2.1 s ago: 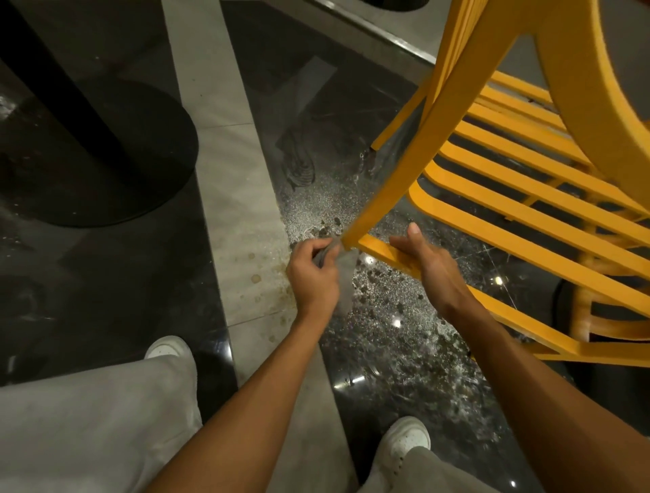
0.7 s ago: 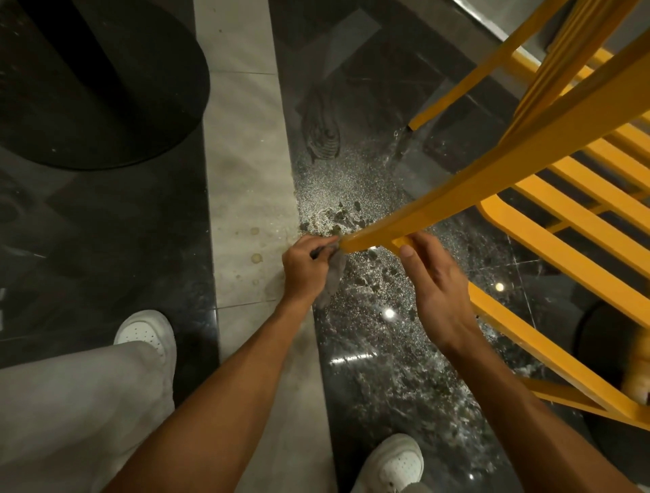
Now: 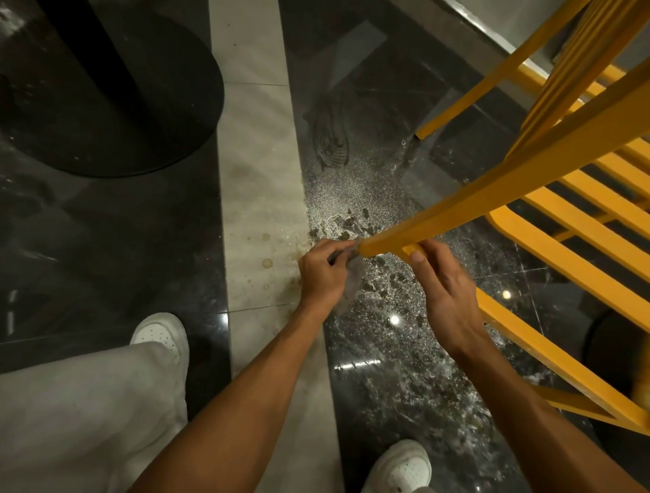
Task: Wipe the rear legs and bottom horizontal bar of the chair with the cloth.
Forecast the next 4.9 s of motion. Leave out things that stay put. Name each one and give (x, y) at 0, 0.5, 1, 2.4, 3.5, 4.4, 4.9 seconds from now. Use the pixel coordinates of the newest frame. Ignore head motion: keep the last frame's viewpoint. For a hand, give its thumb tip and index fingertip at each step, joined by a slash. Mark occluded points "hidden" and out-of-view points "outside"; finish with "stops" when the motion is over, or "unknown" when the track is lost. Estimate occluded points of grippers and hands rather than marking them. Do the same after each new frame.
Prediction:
grey cloth: (352, 273) (356, 269) (367, 269) (411, 261) (407, 352) outside (432, 378)
left hand: (349, 253)/(352, 243) (351, 249)/(357, 240) (359, 247)/(368, 236) (410, 229)/(409, 215) (417, 313)/(406, 291) outside/(551, 470) (473, 353)/(467, 339)
right hand: (417, 249)/(406, 240) (417, 248)/(410, 237) (416, 249)/(409, 239) (436, 265)/(407, 245) (451, 331)/(450, 303) outside (466, 368)/(471, 347)

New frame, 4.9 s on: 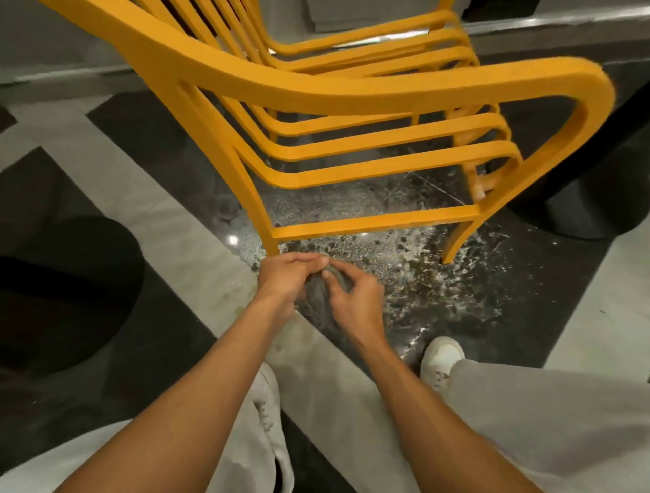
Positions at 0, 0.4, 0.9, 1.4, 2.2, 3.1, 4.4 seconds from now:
grey cloth: (318, 292) (319, 255) (318, 252) (323, 251) (323, 251) (344, 249) (343, 245)
left hand: (329, 261)/(324, 257) (302, 239)/(303, 223) (298, 240)/(298, 225) (297, 239)/(297, 224) (302, 242)/(298, 224) (318, 229)/(322, 218) (329, 234)/(333, 217)
right hand: (326, 272)/(324, 259) (330, 248)/(333, 241) (328, 241)/(332, 240) (337, 243)/(343, 237) (336, 244)/(337, 240) (358, 242)/(360, 240) (356, 243)/(359, 240)

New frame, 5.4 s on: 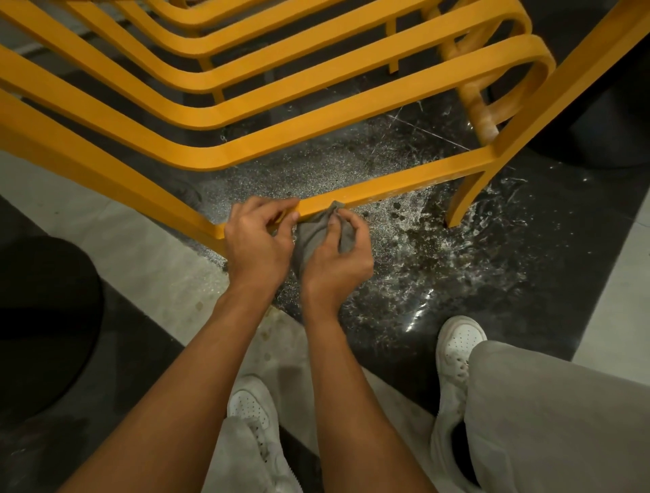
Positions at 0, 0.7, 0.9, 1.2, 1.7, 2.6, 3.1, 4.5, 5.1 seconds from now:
grey cloth: (319, 234) (323, 233) (331, 231) (339, 227) (343, 224) (356, 220) (379, 215) (420, 201) (424, 200)
left hand: (294, 213)/(293, 199) (294, 212)/(293, 198) (300, 206)/(300, 193) (318, 203)/(317, 187) (319, 203)/(317, 188) (318, 202)/(317, 187) (318, 201)/(317, 187) (383, 182)/(381, 169) (386, 182)/(384, 172)
right hand: (340, 224)/(343, 215) (342, 212)/(354, 212) (355, 212)/(363, 211) (360, 211)/(368, 209) (367, 206)/(369, 209) (377, 207)/(381, 208) (403, 199)/(405, 200) (448, 183)/(448, 185) (450, 184)/(450, 185)

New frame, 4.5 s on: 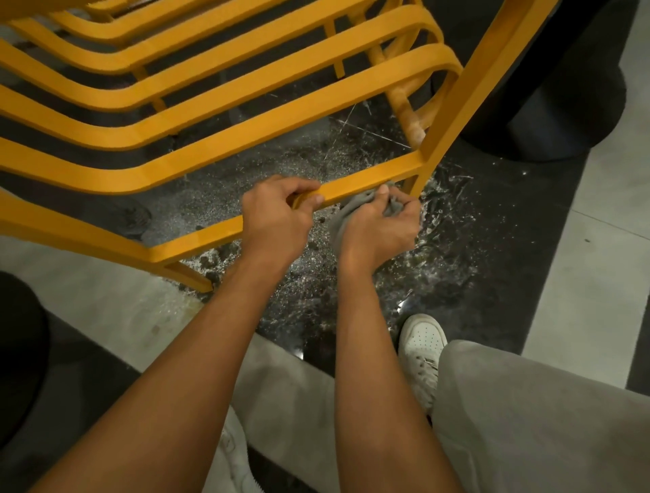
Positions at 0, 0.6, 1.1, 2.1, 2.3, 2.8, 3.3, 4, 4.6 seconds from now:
grey cloth: (357, 208) (362, 207) (388, 195) (362, 206) (359, 208) (332, 216) (338, 215) (326, 220) (274, 287)
left hand: (318, 193)/(316, 179) (321, 192)/(319, 183) (320, 192)/(317, 181) (319, 193)/(317, 180) (318, 193)/(317, 181) (315, 195)/(316, 183) (314, 196)/(315, 182) (296, 201)/(308, 183) (216, 251)/(219, 235)
right hand: (383, 189)/(383, 191) (385, 190)/(385, 192) (414, 180)/(415, 179) (394, 185)/(394, 188) (394, 186)/(394, 189) (340, 204)/(341, 207) (361, 197)/(362, 201) (349, 199)/(351, 204) (284, 257)/(281, 248)

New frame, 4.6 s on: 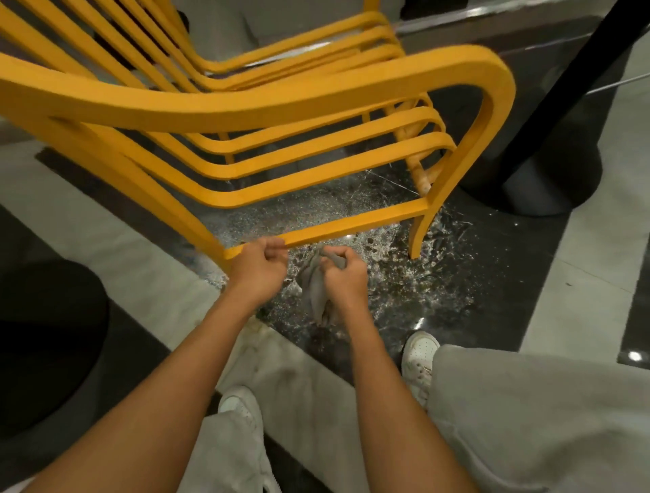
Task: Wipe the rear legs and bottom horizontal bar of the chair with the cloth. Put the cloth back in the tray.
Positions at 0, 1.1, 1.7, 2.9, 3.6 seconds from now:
grey cloth: (316, 282) (319, 439) (338, 285) hidden hidden
left hand: (282, 250)/(282, 241) (257, 365)/(253, 372) (314, 263)/(316, 253) unknown
right hand: (325, 261)/(323, 255) (319, 395)/(333, 409) (354, 228)/(357, 223) unknown

